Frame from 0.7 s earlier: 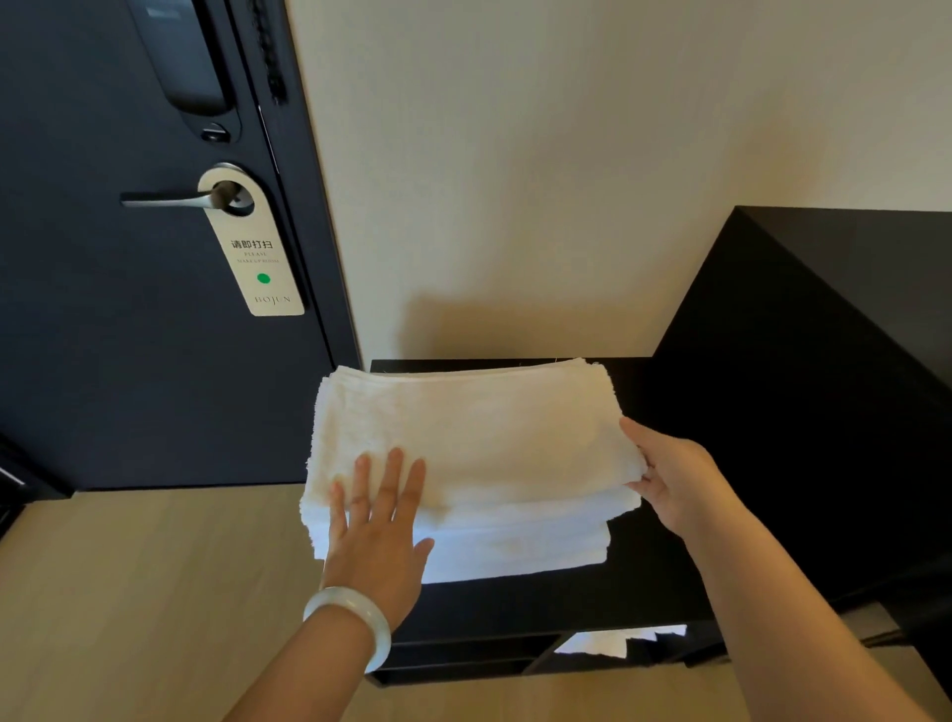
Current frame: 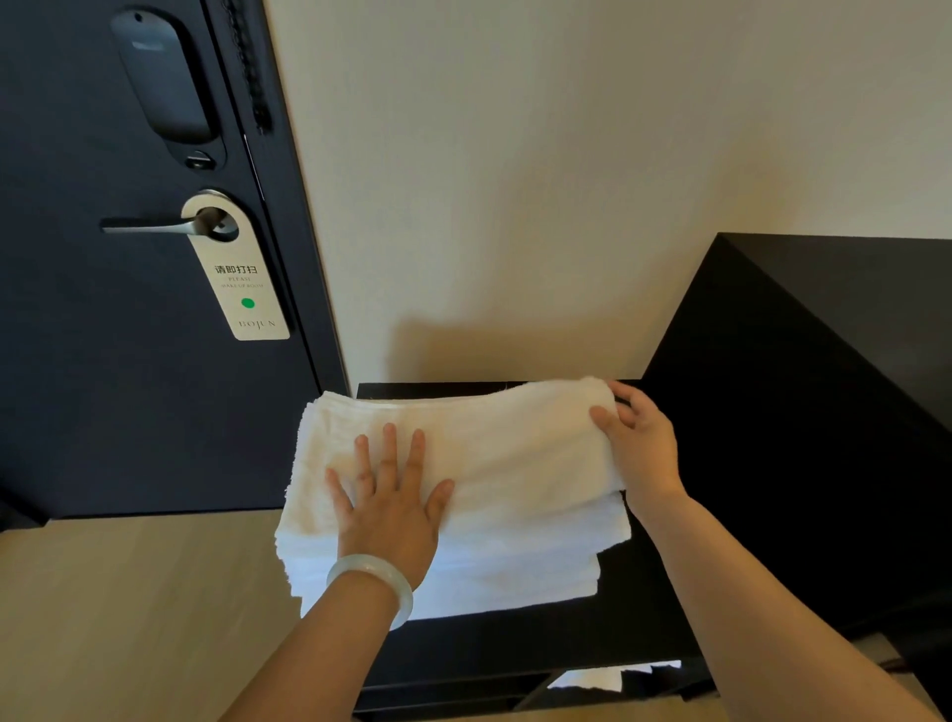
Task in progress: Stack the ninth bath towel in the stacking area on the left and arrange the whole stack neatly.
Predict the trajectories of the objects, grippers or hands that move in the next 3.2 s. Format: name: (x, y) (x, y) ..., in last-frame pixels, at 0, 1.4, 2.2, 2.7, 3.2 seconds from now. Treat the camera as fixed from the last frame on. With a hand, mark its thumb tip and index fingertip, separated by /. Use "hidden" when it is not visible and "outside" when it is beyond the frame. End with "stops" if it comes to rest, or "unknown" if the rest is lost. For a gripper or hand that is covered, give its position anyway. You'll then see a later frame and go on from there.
folded white bath towel: (458, 454) (458, 466) (466, 472) stops
right hand: (593, 408)/(600, 387) (552, 528)/(552, 525) (562, 516)/(567, 524) (524, 507)/(533, 452) (504, 460)/(511, 415)

